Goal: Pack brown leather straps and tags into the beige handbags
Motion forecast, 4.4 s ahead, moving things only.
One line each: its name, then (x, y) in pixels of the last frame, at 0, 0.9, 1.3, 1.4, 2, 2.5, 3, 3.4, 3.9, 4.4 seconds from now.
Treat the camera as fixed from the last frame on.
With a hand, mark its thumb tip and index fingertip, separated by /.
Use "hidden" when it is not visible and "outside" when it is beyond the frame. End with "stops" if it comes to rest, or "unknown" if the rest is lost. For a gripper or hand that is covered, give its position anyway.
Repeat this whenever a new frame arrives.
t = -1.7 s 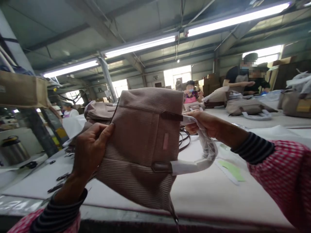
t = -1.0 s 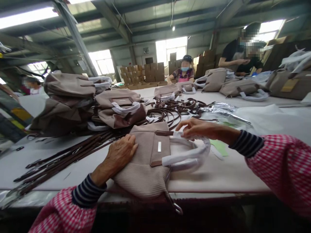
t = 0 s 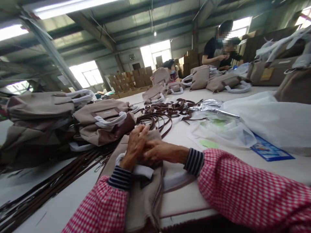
beige ribbed handbag with wrapped handles: (141, 181) (140, 184) (141, 182) (140, 180) (139, 180) (137, 184) (134, 187) (130, 185) (133, 196) (132, 198)
right hand: (145, 147)/(143, 151) (163, 136)/(162, 137) (165, 141)/(163, 143) (170, 157)/(165, 160) (173, 228)/(171, 230) (172, 158)/(170, 162) (168, 163)/(159, 166) (157, 169)/(159, 175) (170, 171)/(175, 176) (169, 169)/(172, 174)

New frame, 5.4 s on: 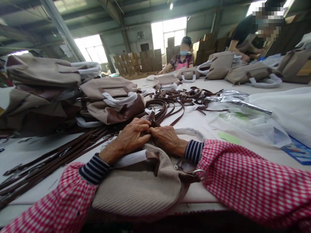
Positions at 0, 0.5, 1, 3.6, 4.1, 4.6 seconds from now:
beige ribbed handbag with wrapped handles: (143, 176) (142, 172) (145, 176) (161, 166) (157, 167) (158, 170)
left hand: (149, 135)/(150, 136) (152, 126)/(145, 136) (153, 123)/(142, 133) (165, 144)/(167, 147) (167, 146)/(166, 148) (168, 143)/(165, 150)
right hand: (151, 134)/(151, 134) (150, 134)/(151, 131) (146, 130)/(147, 131) (171, 144)/(176, 146) (167, 146)/(170, 149) (233, 143)/(246, 148)

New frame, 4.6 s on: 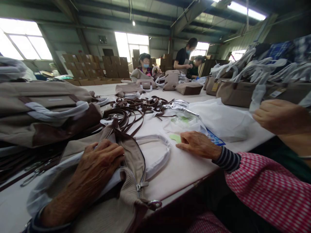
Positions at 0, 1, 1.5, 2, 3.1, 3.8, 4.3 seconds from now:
beige ribbed handbag with wrapped handles: (109, 189) (102, 188) (99, 195) (97, 193) (99, 194) (99, 195) (100, 189)
small green tag: (176, 138) (176, 138) (173, 137) (167, 135) (116, 153) hidden hidden
left hand: (122, 155)/(120, 163) (113, 166)/(109, 173) (116, 161)/(111, 172) (115, 161)/(111, 172) (116, 175)/(121, 174) (111, 174)/(115, 175) (109, 173)/(114, 175)
right hand: (179, 142)/(186, 144) (183, 138)/(185, 145) (171, 134)/(173, 138) (166, 131)/(170, 137) (120, 155)/(122, 158) (111, 155)/(113, 154) (116, 163)/(117, 163)

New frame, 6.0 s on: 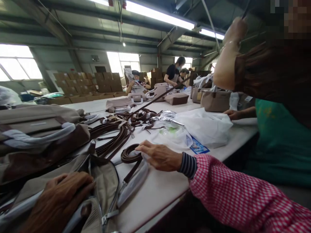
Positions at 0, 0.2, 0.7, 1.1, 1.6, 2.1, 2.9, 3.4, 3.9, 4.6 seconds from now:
beige ribbed handbag with wrapped handles: (80, 202) (78, 211) (80, 214) (82, 210) (77, 215) (77, 214) (79, 215) (79, 217) (80, 213) (80, 211)
left hand: (81, 187)/(92, 189) (87, 184)/(91, 191) (88, 186)/(92, 190) (84, 190)/(91, 190) (86, 190)/(91, 193) (82, 196)/(91, 193) (84, 196)/(93, 190) (85, 193)/(92, 189) (83, 197)/(92, 190) (81, 192)/(93, 190)
right hand: (148, 155)/(141, 151) (170, 135)/(173, 137) (177, 139)/(186, 144) (182, 147)/(187, 151) (179, 145)/(184, 149) (164, 140)/(166, 142) (167, 137)/(168, 139) (165, 137)/(165, 139) (154, 139)/(154, 139) (159, 140)/(158, 143)

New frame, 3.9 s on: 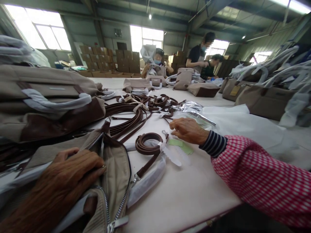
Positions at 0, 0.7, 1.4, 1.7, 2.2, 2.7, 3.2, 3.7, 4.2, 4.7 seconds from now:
beige ribbed handbag with wrapped handles: (87, 197) (88, 193) (88, 196) (88, 196) (82, 204) outside outside outside (73, 232) (75, 230)
coiled brown leather strap: (149, 144) (149, 144) (149, 144) (148, 143) (147, 130) (122, 142) (127, 141) (127, 142) (130, 141) (127, 142)
left hand: (92, 180)/(102, 173) (91, 173)/(103, 172) (98, 169)/(99, 174) (100, 165)/(99, 172) (102, 163)/(99, 173) (98, 161)/(94, 173) (97, 162)/(91, 175) (98, 165)/(96, 175) (95, 170)/(98, 175) (101, 170)/(102, 169)
right hand: (173, 132)/(173, 131) (180, 134)/(178, 137) (167, 131)/(164, 133) (167, 135)/(165, 136) (165, 90)/(162, 91) (114, 171)/(114, 178) (114, 167)/(105, 163) (111, 169)/(100, 163) (105, 172)/(102, 173) (107, 169)/(111, 178)

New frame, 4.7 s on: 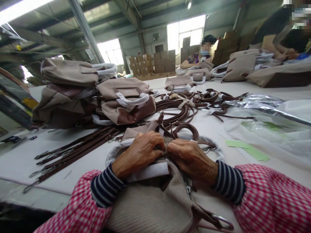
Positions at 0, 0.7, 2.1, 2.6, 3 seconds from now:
coiled brown leather strap: (186, 133) (184, 129) (176, 129) (175, 129) (183, 130)
left hand: (162, 152)/(163, 151) (157, 134)/(158, 142) (161, 144)/(162, 140) (159, 145)/(161, 142) (158, 145)/(160, 141)
right hand: (170, 152)/(173, 160) (182, 147)/(178, 151) (158, 141)/(166, 152) stops

